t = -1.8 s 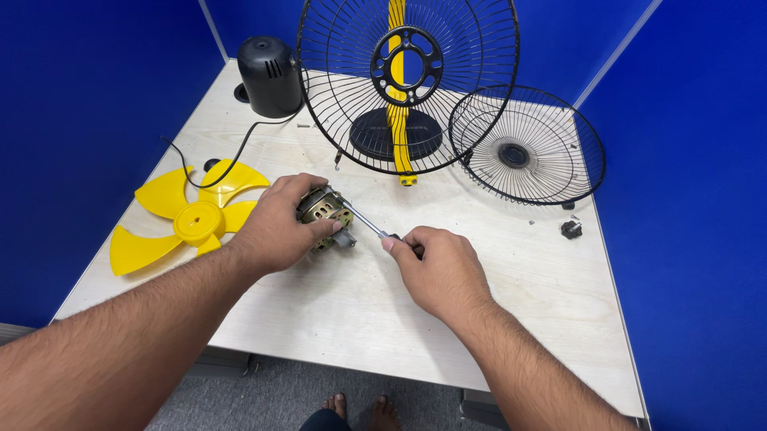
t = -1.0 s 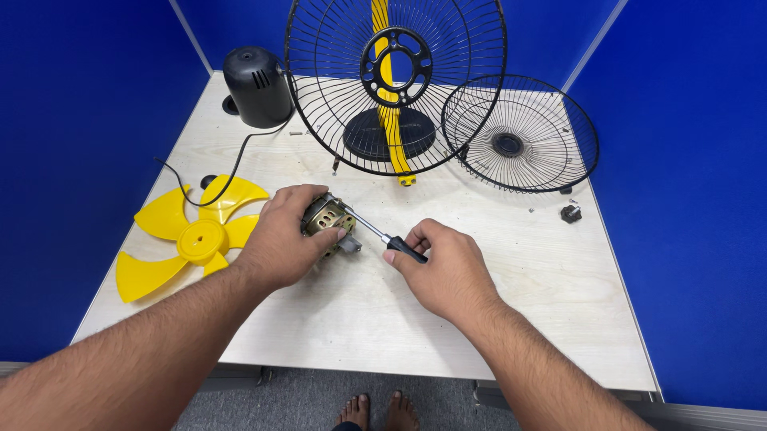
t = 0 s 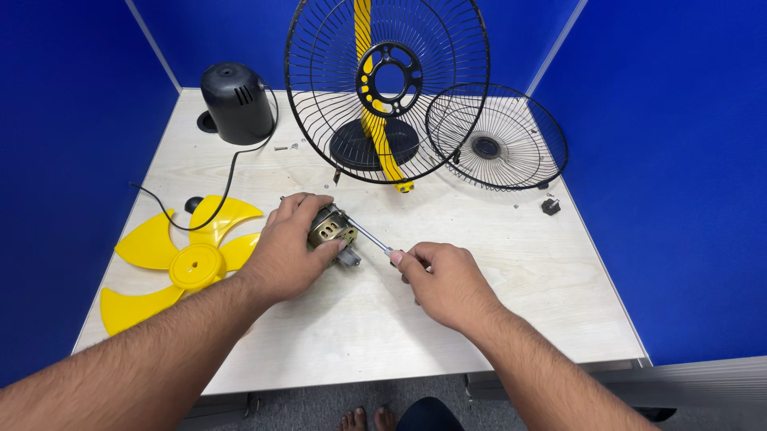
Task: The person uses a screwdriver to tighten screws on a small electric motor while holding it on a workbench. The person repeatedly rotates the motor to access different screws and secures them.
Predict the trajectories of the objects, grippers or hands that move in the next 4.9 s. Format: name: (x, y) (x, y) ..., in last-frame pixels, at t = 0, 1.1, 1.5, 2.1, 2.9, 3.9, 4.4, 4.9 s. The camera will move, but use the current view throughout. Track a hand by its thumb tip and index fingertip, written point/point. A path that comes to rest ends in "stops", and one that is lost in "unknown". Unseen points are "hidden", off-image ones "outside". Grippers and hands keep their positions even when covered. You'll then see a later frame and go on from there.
right hand: (394, 261)/(409, 281) (386, 277)/(411, 280) (385, 280)/(409, 280) (394, 271)/(409, 298) (385, 273)/(406, 290) (382, 279)/(408, 275) (384, 278)/(406, 283) (390, 276)/(405, 295)

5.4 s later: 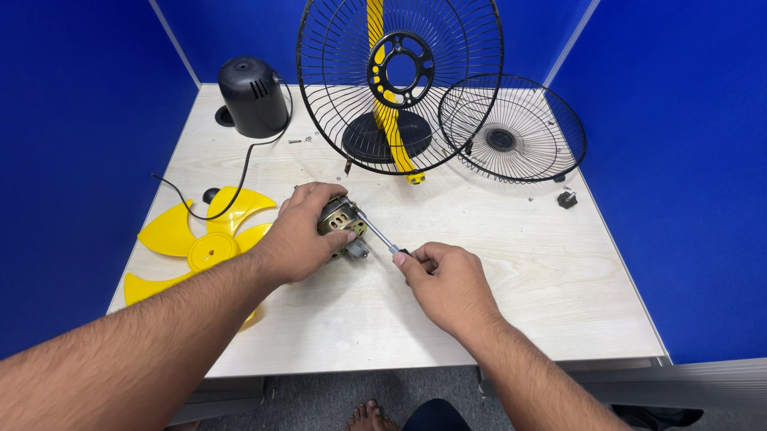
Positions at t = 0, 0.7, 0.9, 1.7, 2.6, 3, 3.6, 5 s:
right hand: (399, 264)/(412, 277) (401, 263)/(413, 283) (393, 267)/(417, 259) (395, 263)/(409, 267) (389, 274)/(410, 276) (391, 271)/(411, 276) (391, 256)/(404, 284) (385, 269)/(408, 271)

